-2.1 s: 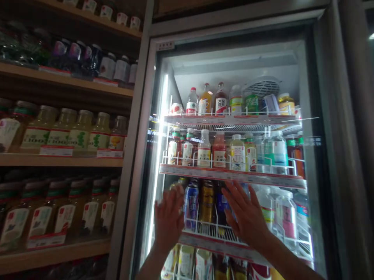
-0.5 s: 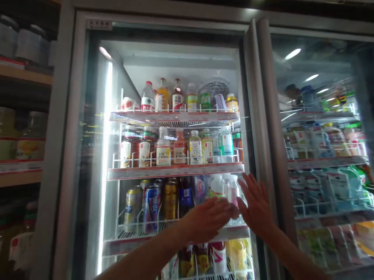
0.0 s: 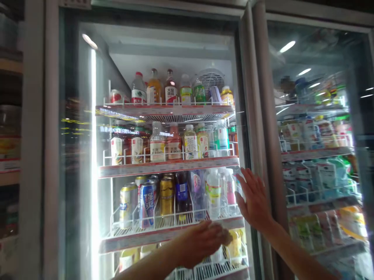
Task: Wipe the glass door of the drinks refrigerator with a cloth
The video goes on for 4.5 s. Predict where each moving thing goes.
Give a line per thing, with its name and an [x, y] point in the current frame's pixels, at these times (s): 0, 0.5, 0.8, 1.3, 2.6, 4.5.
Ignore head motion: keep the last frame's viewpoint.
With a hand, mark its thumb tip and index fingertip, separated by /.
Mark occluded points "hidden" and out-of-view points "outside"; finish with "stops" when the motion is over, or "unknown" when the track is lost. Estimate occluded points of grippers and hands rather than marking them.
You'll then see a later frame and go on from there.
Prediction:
crumpled light cloth: [223, 236] [196, 190] [167, 181] [93, 202] [201, 122] hidden
left hand: [211, 242]/[225, 228] [189, 205]/[197, 189] [164, 199]/[171, 185] [113, 212]/[110, 194] [207, 136]/[211, 122] unknown
right hand: [237, 190]/[237, 173] [215, 191]/[213, 174] [201, 190]/[197, 172] [191, 190]/[185, 174] [234, 176]/[235, 158] unknown

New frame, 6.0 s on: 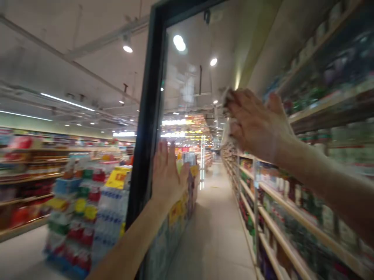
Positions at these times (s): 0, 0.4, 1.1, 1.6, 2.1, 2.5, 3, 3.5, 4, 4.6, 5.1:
crumpled light cloth: [231, 109] [249, 104] [244, 97] [205, 126] [179, 116] [164, 116] [186, 135] [224, 169] [198, 171] [185, 138] [214, 139]
glass refrigerator door: [257, 152] [253, 151] [252, 158] [260, 160] [267, 162] [261, 168] [260, 165] [265, 167] [273, 166] [266, 162] [261, 163]
left hand: [189, 162]/[175, 141] [186, 162]/[174, 140] [186, 163]/[175, 142] [224, 152]/[222, 125] [213, 137]/[202, 117] [195, 129]/[188, 111] [209, 156]/[201, 136] [223, 187]/[222, 163] [207, 194]/[207, 172] [214, 162]/[205, 140] [225, 156]/[218, 134]
right hand: [243, 113]/[241, 101] [266, 120]/[262, 97] [240, 115]/[235, 98] unknown

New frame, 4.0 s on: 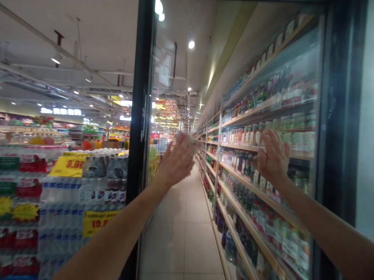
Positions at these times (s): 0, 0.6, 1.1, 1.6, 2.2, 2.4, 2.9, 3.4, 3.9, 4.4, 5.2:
crumpled light cloth: [186, 145] [176, 117] [199, 120] [215, 132] [203, 123] [196, 119] [196, 136] [200, 130] [238, 129] [232, 137] [244, 149]
glass refrigerator door: [233, 144] [229, 141] [227, 142] [231, 145] [227, 146] [230, 144] [233, 145] [232, 144] [218, 142] [217, 140] [221, 142]
left hand: [192, 161]/[193, 145] [198, 137]/[192, 120] [207, 133]/[202, 116] [208, 142]/[212, 125] [210, 141]/[211, 125] [206, 137]/[202, 120] [195, 147]/[191, 128] [200, 142]/[197, 121] [175, 151]/[169, 133] [180, 150]/[168, 133] [181, 149]/[168, 132]
right hand: [259, 150]/[261, 133] [259, 149]/[261, 134] [261, 149]/[264, 133] [261, 150]/[262, 135] [261, 149]/[260, 137] [261, 150]/[261, 137] [262, 150]/[261, 138] [210, 147]/[208, 124] [234, 136]/[236, 121] [230, 150]/[231, 134] [242, 155]/[240, 145]

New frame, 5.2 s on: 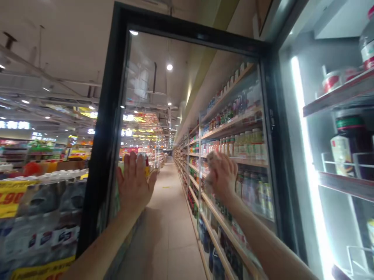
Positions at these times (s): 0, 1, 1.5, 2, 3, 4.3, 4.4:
crumpled light cloth: [214, 165] [205, 188] [203, 198] [201, 210] [187, 183] [174, 170] [176, 170]
glass refrigerator door: [194, 159] [204, 163] [180, 166] [203, 170] [198, 162] [204, 152] [201, 150]
left hand: [155, 170]/[141, 153] [156, 207]/[150, 190] [159, 215]/[150, 194] [157, 209]/[150, 190] [155, 209]/[150, 193] [182, 196]/[180, 174] [193, 191]/[190, 174]
right hand: [213, 171]/[211, 161] [208, 192]/[209, 176] unknown

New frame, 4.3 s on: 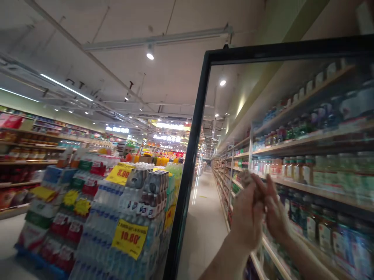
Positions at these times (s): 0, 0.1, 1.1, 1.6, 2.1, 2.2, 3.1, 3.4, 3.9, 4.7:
crumpled light cloth: [248, 183] [250, 183] [240, 233] [241, 234] [221, 156] [248, 184] [267, 214] [237, 158] [260, 163] [282, 144]
glass refrigerator door: [286, 171] [282, 168] [283, 178] [280, 181] [275, 178] [272, 177] [276, 177] [276, 176] [264, 171] [257, 173]
left hand: [263, 212]/[258, 189] [273, 210]/[268, 191] [234, 243]/[242, 229] [236, 237]/[245, 224] [235, 184]/[238, 169] [251, 200]/[258, 186] [259, 214]/[270, 206] [249, 183]/[253, 169] [275, 185]/[277, 170] [302, 177]/[305, 161]
right hand: [266, 196]/[261, 175] [276, 203]/[270, 181] [283, 202]/[280, 185] [282, 202]/[282, 184] [288, 204]/[295, 185] [290, 204]/[296, 185] [293, 207]/[300, 186] [296, 207]/[302, 186] [340, 208]/[346, 187] [355, 220]/[366, 196]

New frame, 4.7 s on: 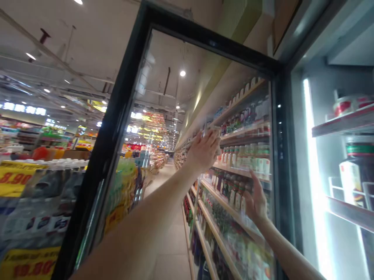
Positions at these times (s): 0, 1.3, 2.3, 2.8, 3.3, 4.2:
crumpled light cloth: [212, 136] [149, 164] [198, 216] [199, 176] [169, 134] [196, 159]
glass refrigerator door: [193, 163] [205, 163] [199, 166] [199, 164] [199, 163] [197, 163]
left hand: [221, 164]/[225, 151] [156, 192]/[164, 174] [192, 224]/[205, 212] [195, 193]/[205, 182] [179, 153]/[184, 138] [197, 186]/[206, 172]
right hand: [246, 191]/[253, 173] [239, 189]/[241, 175] stops

